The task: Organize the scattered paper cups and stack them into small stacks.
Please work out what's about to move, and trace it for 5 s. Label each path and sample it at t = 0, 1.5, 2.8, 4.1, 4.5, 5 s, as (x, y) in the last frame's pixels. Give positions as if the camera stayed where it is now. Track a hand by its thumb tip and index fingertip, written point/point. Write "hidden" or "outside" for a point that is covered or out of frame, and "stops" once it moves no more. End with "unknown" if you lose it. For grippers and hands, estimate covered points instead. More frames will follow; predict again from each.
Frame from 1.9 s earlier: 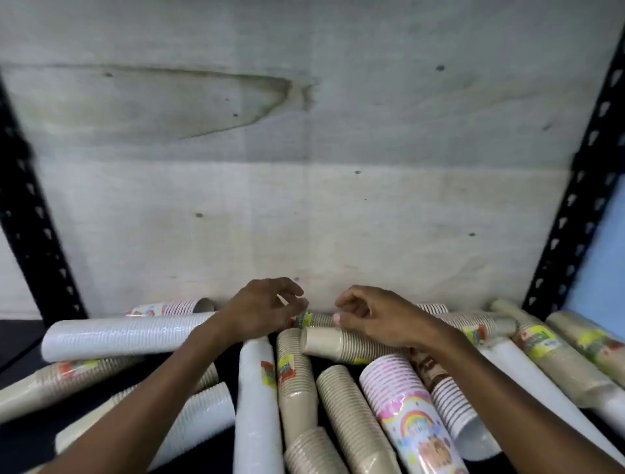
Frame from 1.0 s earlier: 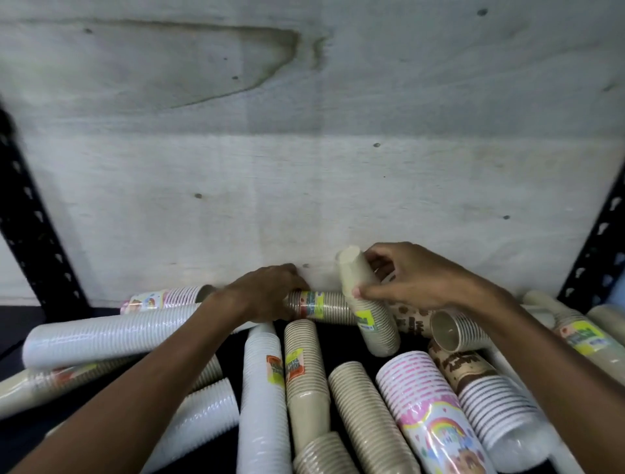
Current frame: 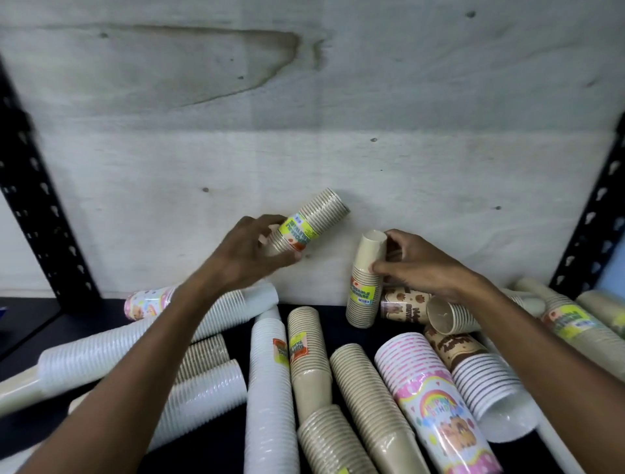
beige paper cup stack: (366, 280) (354, 275) (377, 286) stops
beige paper cup stack: (303, 227) (318, 273) stops
brown patterned cup stack: (406, 306) (406, 306) (426, 302) (422, 289) (414, 288) (423, 289)
beige paper cup stack: (464, 315) (464, 315) (539, 302) (495, 268) (489, 267) (489, 269)
left hand: (301, 257)/(289, 219) (321, 271)/(305, 232) (406, 317)/(424, 278) (419, 290)/(417, 250) (404, 278)/(418, 243) (406, 288)/(425, 247)
right hand: (372, 270)/(368, 249) (351, 264)/(364, 236) (544, 328)/(506, 291) (461, 273)/(451, 237) (460, 269)/(447, 233) (456, 271)/(456, 230)

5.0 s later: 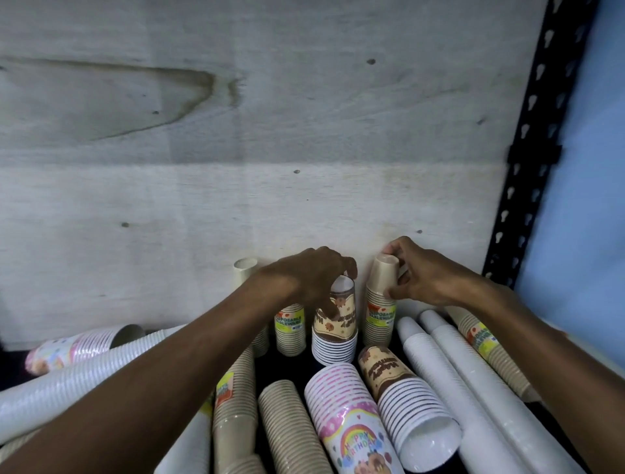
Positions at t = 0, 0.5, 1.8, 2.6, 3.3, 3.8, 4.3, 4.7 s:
tall white cup stack: (457, 399) (457, 399) (487, 454) (474, 361) (495, 376) (509, 396) (522, 399) (486, 350)
tall white cup stack: (496, 393) (496, 393) (546, 452) (526, 370) (546, 364) (575, 384) (589, 392) (567, 355)
left hand: (337, 316)/(355, 273) (343, 313)/(358, 270) (445, 338)/(405, 320) (447, 282)/(419, 243) (493, 306)/(471, 254) (502, 375)/(486, 274) (523, 405)/(495, 294) (484, 351)/(467, 268)
right hand: (385, 295)/(383, 254) (385, 296)/(386, 252) (496, 431)/(499, 381) (518, 368)/(481, 337) (529, 399)/(500, 334) (551, 443)/(522, 363) (540, 451)/(516, 368) (533, 409)/(503, 326)

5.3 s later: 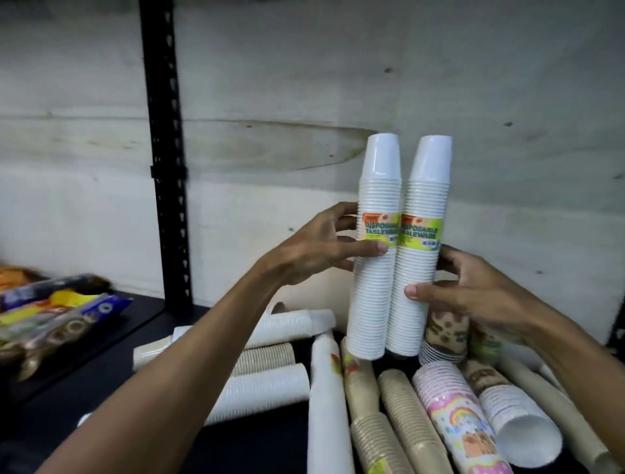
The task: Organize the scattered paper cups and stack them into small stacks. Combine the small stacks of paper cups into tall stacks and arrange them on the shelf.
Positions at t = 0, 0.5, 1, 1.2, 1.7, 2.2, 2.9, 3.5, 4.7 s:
tall white cup stack: (375, 246) (219, 228) (151, 255) (151, 263) (148, 268) (150, 269) (150, 269) hidden hidden
tall white cup stack: (419, 246) (271, 216) (196, 242) (190, 249) (184, 260) (187, 255) (187, 255) hidden hidden
beige paper cup stack: (557, 406) (557, 406) (557, 406) (557, 406) (557, 406) (557, 406) (557, 406) (557, 406) (588, 358)
left hand: (380, 247)/(374, 213) (225, 233)/(225, 207) (160, 261)/(154, 234) (160, 271)/(153, 242) (155, 286)/(149, 253) (157, 268)/(113, 213) (296, 261)/(288, 243) (545, 361)/(529, 348) (581, 371)/(557, 314)
right hand: (410, 291)/(403, 255) (271, 255)/(274, 233) (196, 279)/(200, 256) (191, 287)/(192, 264) (188, 298)/(190, 273) (201, 281)/(216, 251) (343, 286)/(343, 277) (605, 395)/(620, 398) outside

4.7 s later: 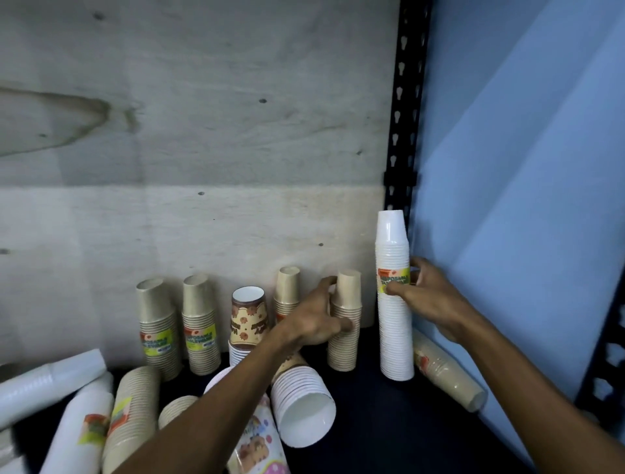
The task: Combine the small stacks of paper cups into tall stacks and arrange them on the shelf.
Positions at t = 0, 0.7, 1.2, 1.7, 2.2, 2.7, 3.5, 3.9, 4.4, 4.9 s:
beige paper cup stack: (345, 321) (341, 324) (342, 324) (337, 314) (334, 305) (334, 302) (333, 297) stops
tall white cup stack: (394, 295) (397, 296) (400, 297) (386, 287) (374, 274) (369, 271) stops
beige paper cup stack: (445, 371) (445, 371) (445, 371) (445, 371) (445, 371) (445, 371) (424, 354) (413, 345) (423, 347) (402, 336)
brown patterned cup stack: (301, 399) (301, 399) (301, 399) (301, 399) (301, 399) (301, 399) (301, 399) (307, 408) (316, 404) (330, 344)
left hand: (353, 328)/(338, 280) (361, 324)/(330, 288) (353, 340)/(326, 305) (342, 331)/(321, 306) (338, 326)/(319, 301) (339, 322)/(318, 299) (359, 329)/(329, 309) (336, 367)/(291, 339) (340, 381)/(317, 360) (351, 378)/(328, 331)
right hand: (383, 290)/(387, 268) (369, 328)/(384, 303) (374, 349)/(391, 312) (366, 333)/(385, 310) (357, 317)/(377, 301) (353, 313)/(376, 295) (378, 319)/(402, 305) (428, 375)/(435, 342) (434, 337)/(454, 320) (404, 312)/(400, 285)

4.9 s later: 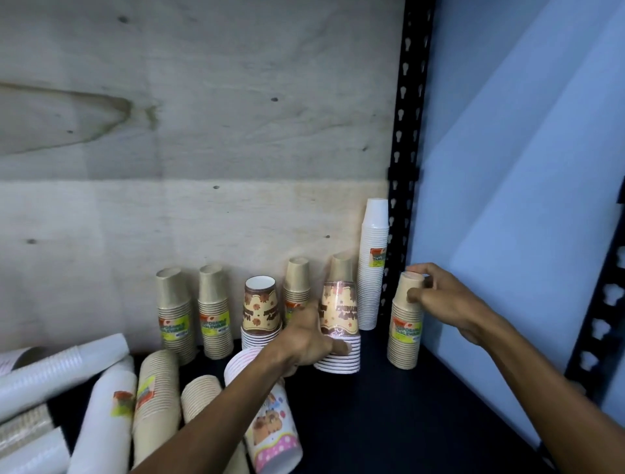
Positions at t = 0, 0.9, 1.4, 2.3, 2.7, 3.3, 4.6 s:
beige paper cup stack: (406, 321) (404, 309) stops
brown patterned cup stack: (339, 327) (360, 328) (362, 323) (357, 324) stops
pink rainbow cup stack: (267, 420) (267, 420) (267, 420) (267, 420) (261, 414) (321, 384) (334, 363)
beige paper cup stack: (205, 410) (205, 410) (205, 410) (205, 410) (226, 451) (225, 441) (252, 358)
left hand: (358, 358)/(335, 317) (372, 356)/(343, 301) (372, 354)/(344, 301) (235, 375)/(209, 375) (232, 382)/(211, 361) (262, 446)/(245, 368) (275, 371)/(256, 294)
right hand: (407, 298)/(404, 273) (390, 336)/(409, 315) (389, 335)/(410, 312) (249, 398)/(285, 384) (244, 418)/(285, 381) (323, 376)/(353, 348) (318, 396)/(353, 342)

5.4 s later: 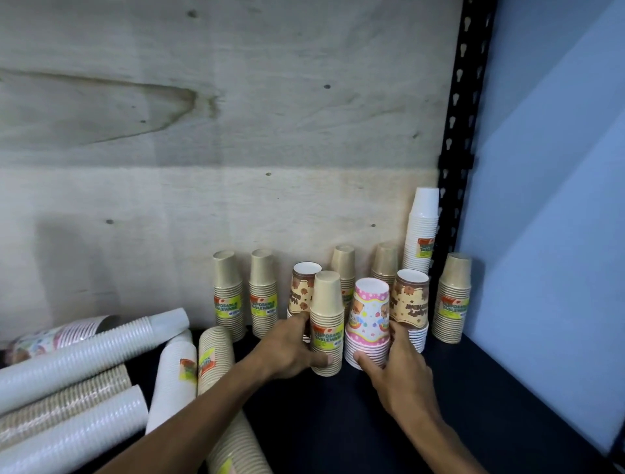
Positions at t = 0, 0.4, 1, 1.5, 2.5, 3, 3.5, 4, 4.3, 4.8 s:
pink rainbow cup stack: (368, 324) (366, 321) (348, 329) stops
beige paper cup stack: (327, 324) (323, 321) (279, 329) stops
beige paper cup stack: (215, 359) (215, 359) (216, 380) (226, 380) (204, 317) (193, 329) (219, 351) (229, 340) (234, 336) (231, 328)
beige paper cup stack: (237, 450) (237, 450) (237, 450) (287, 461) (291, 355) (286, 357) (284, 347) (280, 330) (280, 327) (276, 318)
left hand: (334, 358)/(323, 320) (336, 358)/(323, 321) (244, 346)/(219, 328) (254, 364)/(225, 349) (219, 351)/(205, 286) (184, 347)/(190, 300) (223, 343)/(245, 323) (243, 362)/(231, 266) (250, 371)/(228, 310) (245, 361)/(227, 305)
right hand: (355, 348)/(388, 315) (353, 349)/(388, 316) (260, 411)/(297, 407) outside/(292, 419) (268, 345)/(292, 286) (253, 362)/(288, 309) (262, 379)/(285, 338) (263, 361)/(285, 334) (266, 371)/(288, 341) (264, 354)/(285, 335)

